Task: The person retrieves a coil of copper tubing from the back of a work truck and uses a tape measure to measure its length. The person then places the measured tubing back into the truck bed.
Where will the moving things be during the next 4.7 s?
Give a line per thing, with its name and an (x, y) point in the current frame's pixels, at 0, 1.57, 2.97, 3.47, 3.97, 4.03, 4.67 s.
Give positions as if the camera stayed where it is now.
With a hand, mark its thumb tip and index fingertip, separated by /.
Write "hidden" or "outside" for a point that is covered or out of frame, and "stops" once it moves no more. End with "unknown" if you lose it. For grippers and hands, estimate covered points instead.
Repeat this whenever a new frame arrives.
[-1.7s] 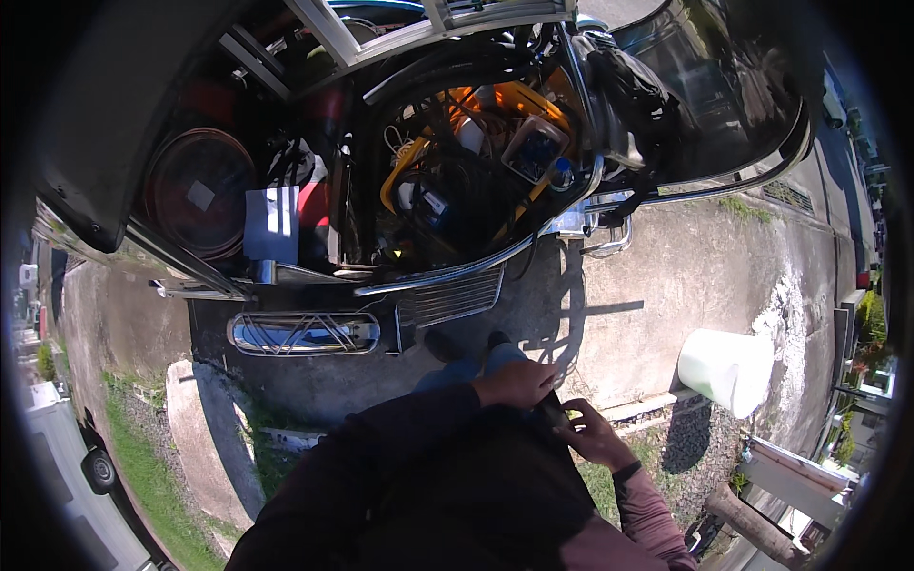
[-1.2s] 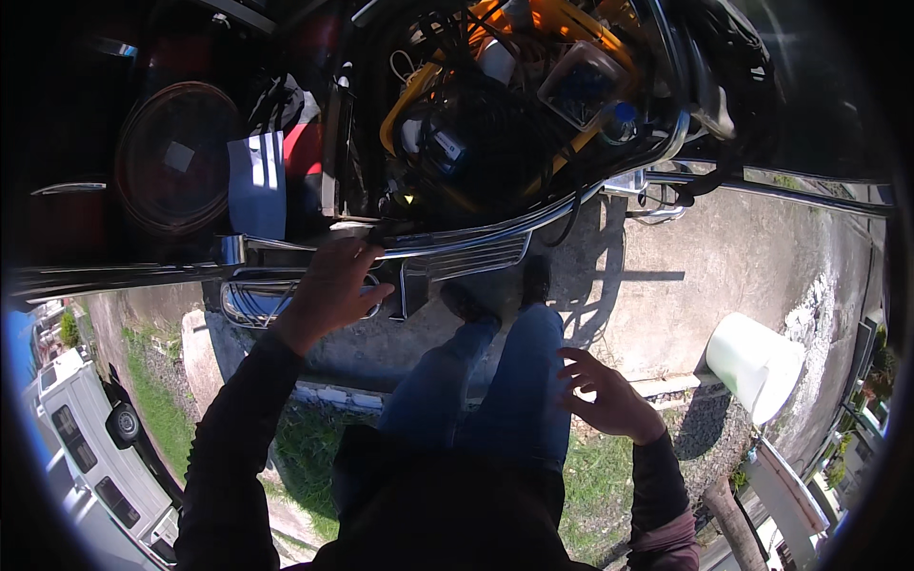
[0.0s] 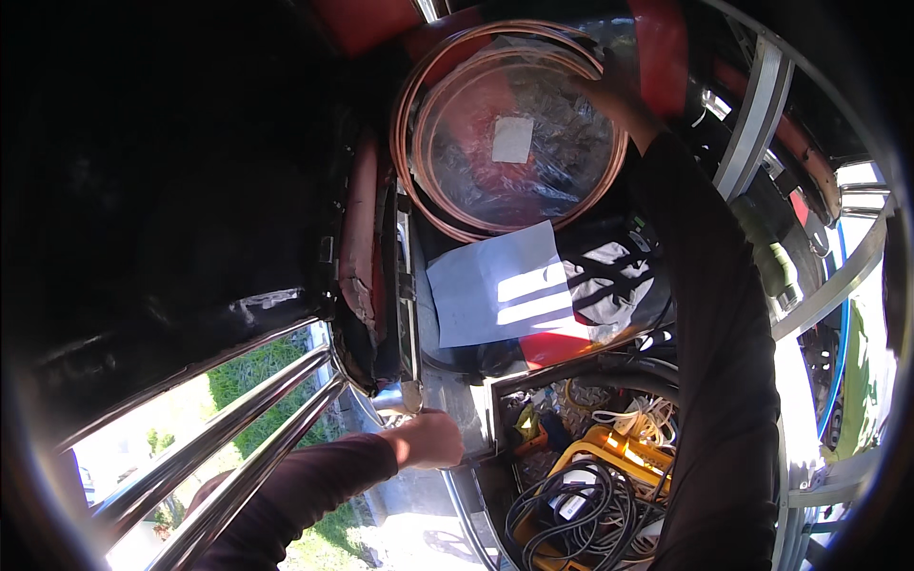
bare copper tubing coil: (510, 131) outside (295, 383) stops
plastic-wrapped copper coil: (514, 137) outside (291, 371) stops
yellow crate of cables: (607, 502) (607, 502) (607, 502) (607, 502) (629, 519) stops
left hand: (438, 449)/(434, 449) (442, 433)/(470, 420) (356, 492)/(356, 480) (506, 542)/(505, 526) (547, 487)/(533, 467) (548, 482)/(536, 464) (553, 473)/(555, 468)
right hand: (579, 64)/(598, 46) outside outside (630, 541)/(667, 526) (716, 548)/(735, 535) (721, 539)/(742, 525) (744, 523)/(726, 528)

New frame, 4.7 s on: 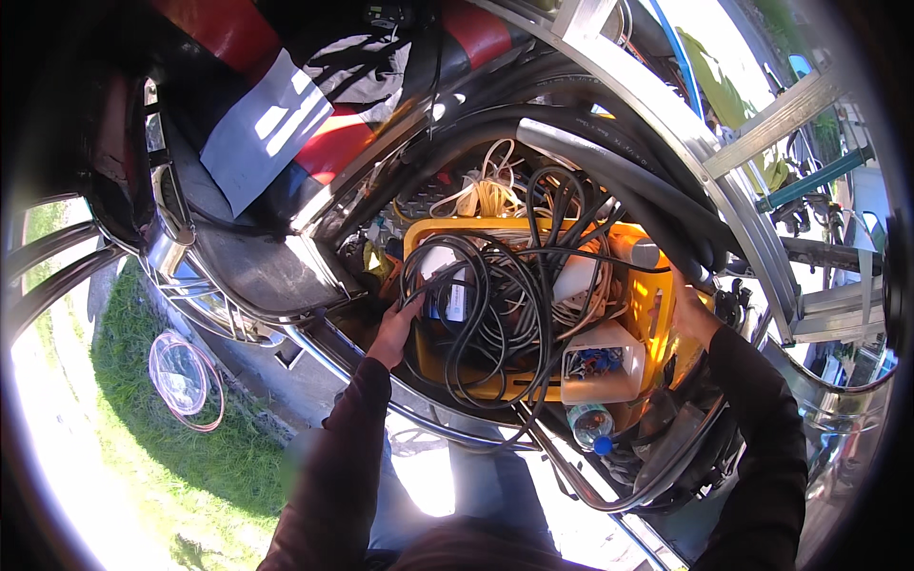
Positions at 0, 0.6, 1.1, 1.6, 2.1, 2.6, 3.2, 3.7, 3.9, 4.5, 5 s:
yellow crate of cables: (540, 310) (537, 304) (526, 264) (507, 285) (446, 397) (366, 438) (274, 530) (272, 493) (272, 489) (253, 490) (266, 481)
bundle of black foam insulation tubes: (600, 157) (600, 157) (600, 157) (600, 157) (600, 157) (600, 157) (600, 157) (600, 157) (600, 157) (600, 157) (570, 230)
left hand: (419, 295)/(424, 293) (415, 290)/(421, 289) (402, 223)/(404, 240) (377, 305)/(380, 315) (260, 484)/(290, 468) (285, 496)/(307, 493) (248, 553)/(259, 546) (267, 532)/(278, 527) (270, 530)/(282, 527) (280, 502)/(267, 503) (253, 326)/(254, 292)
right hand: (676, 260)/(658, 277) (664, 246)/(653, 276) (665, 212)/(654, 252) (682, 202)/(660, 232) (682, 246)/(660, 275) (575, 270)/(568, 286) (247, 482)/(284, 495) (234, 448)/(246, 437) (236, 448)/(248, 439) (269, 476)/(268, 462) (520, 284)/(554, 239)

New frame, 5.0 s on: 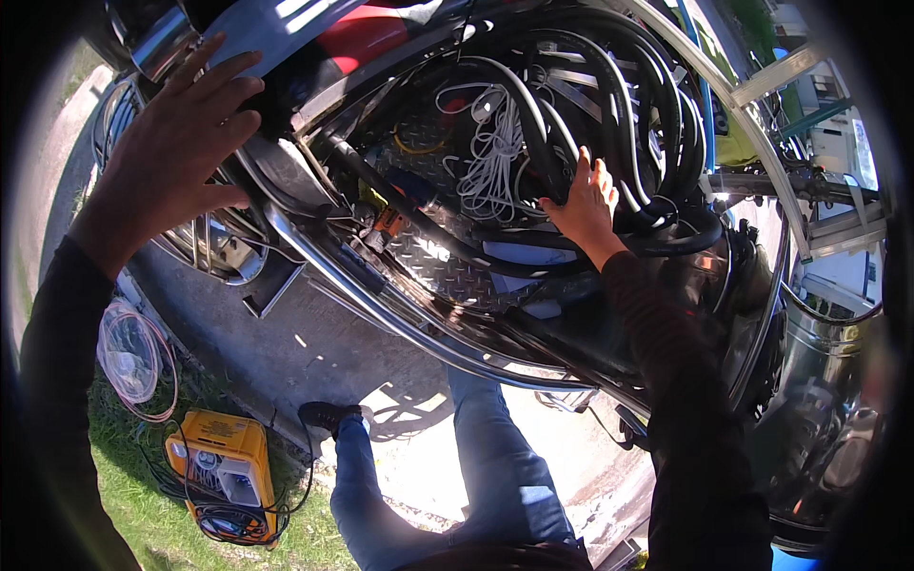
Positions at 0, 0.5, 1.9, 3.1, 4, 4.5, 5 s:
bundle of black foam insulation tubes: (600, 143) (604, 145) (576, 175) (465, 167) (465, 167) (464, 145) (443, 140)
small white plastic container: hidden (642, 179) (642, 179) (599, 212) (600, 205) (618, 192) (618, 192)
left hand: (237, 192)/(262, 120) (181, 202)/(199, 165) (191, 203)/(202, 164) (181, 199)/(193, 156) (188, 194)/(197, 156) (196, 196)/(206, 159) (197, 200)/(207, 164)
right hand: (544, 200)/(583, 150) (594, 237)/(598, 227) (543, 269)/(534, 302) (585, 210)/(592, 200) (589, 239)/(585, 230) (569, 163)/(594, 152) (556, 146)/(545, 160)

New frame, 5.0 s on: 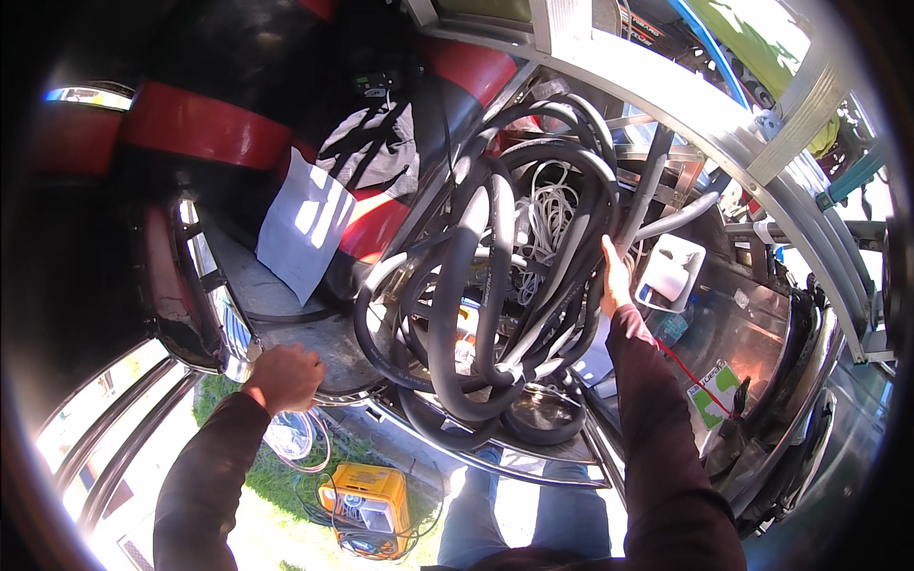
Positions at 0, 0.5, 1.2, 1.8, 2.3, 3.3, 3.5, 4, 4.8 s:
bundle of black foam insulation tubes: (486, 278) (422, 289) (452, 293) (445, 300) (452, 318) stops
bundle of white cord: (547, 217) (547, 217) (547, 217) (547, 217) (517, 228) (470, 263) (487, 273) (375, 444) (464, 390)
left hand: (312, 399)/(309, 376) (306, 400)/(304, 373) (308, 404)/(306, 376) (305, 405)/(302, 380) (302, 404)/(302, 378) (293, 402)/(294, 377) (294, 400)/(295, 374) (302, 381)/(301, 361) (302, 370)/(297, 345)
right hand: (599, 239)/(596, 249) (387, 319)/(402, 298) (492, 204)/(497, 213) (451, 301)/(463, 306) (497, 262)/(507, 253) (481, 254)/(477, 260) (488, 272)/(483, 276) (339, 503)/(340, 492) (453, 502)/(470, 488)

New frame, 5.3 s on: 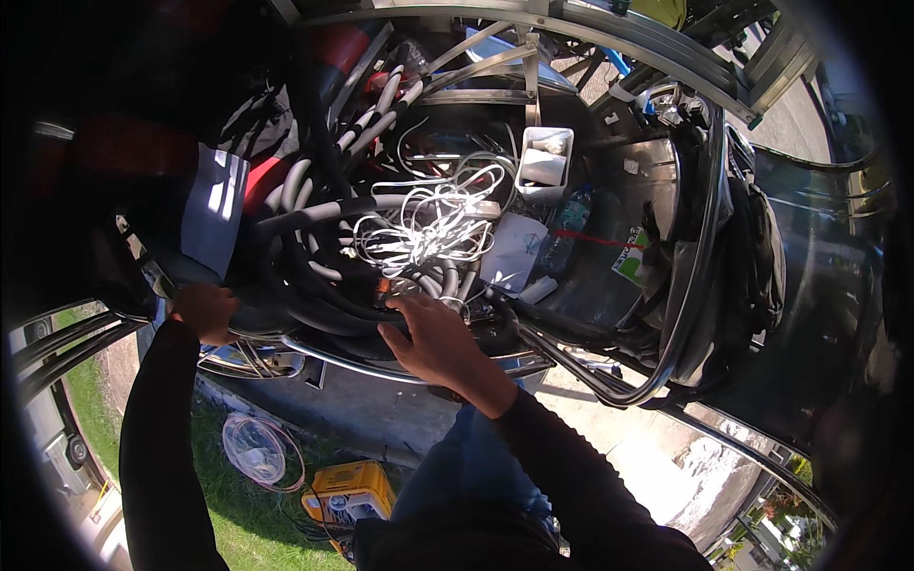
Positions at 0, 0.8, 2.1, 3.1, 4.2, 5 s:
left hand: (234, 338)/(227, 312) (234, 362)/(233, 340) (224, 379)/(224, 352) (231, 378)/(232, 344) (238, 344)/(235, 325) (297, 441)/(293, 437)
right hand: (384, 327)/(394, 303) (534, 164)/(545, 151) (553, 161)/(562, 146) (526, 146)/(528, 149) (524, 125)/(530, 120) (456, 279)/(459, 252)

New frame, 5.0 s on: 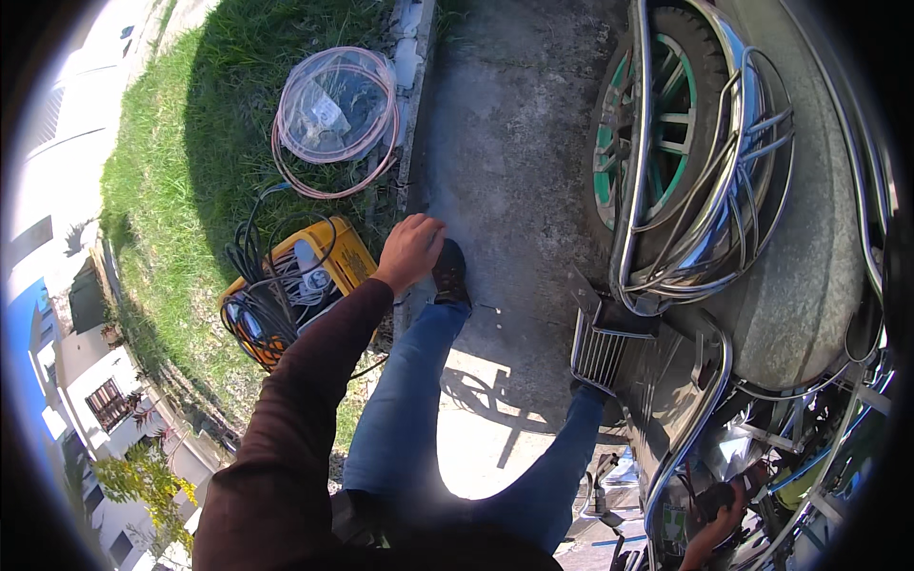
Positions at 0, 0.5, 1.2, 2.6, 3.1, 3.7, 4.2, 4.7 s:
bare copper tubing coil: (336, 128) (333, 130) (230, 129) outside outside hidden outside outside
black tape measure: (718, 500) (464, 487) (544, 479) (689, 457) outside outside outside outside
left hand: (441, 239)/(443, 229) (384, 195)/(378, 188) (167, 135)/(176, 131) unknown
right hand: (727, 496)/(733, 479) (480, 478)/(472, 479) (562, 455)/(551, 450) (648, 443)/(675, 355) unknown

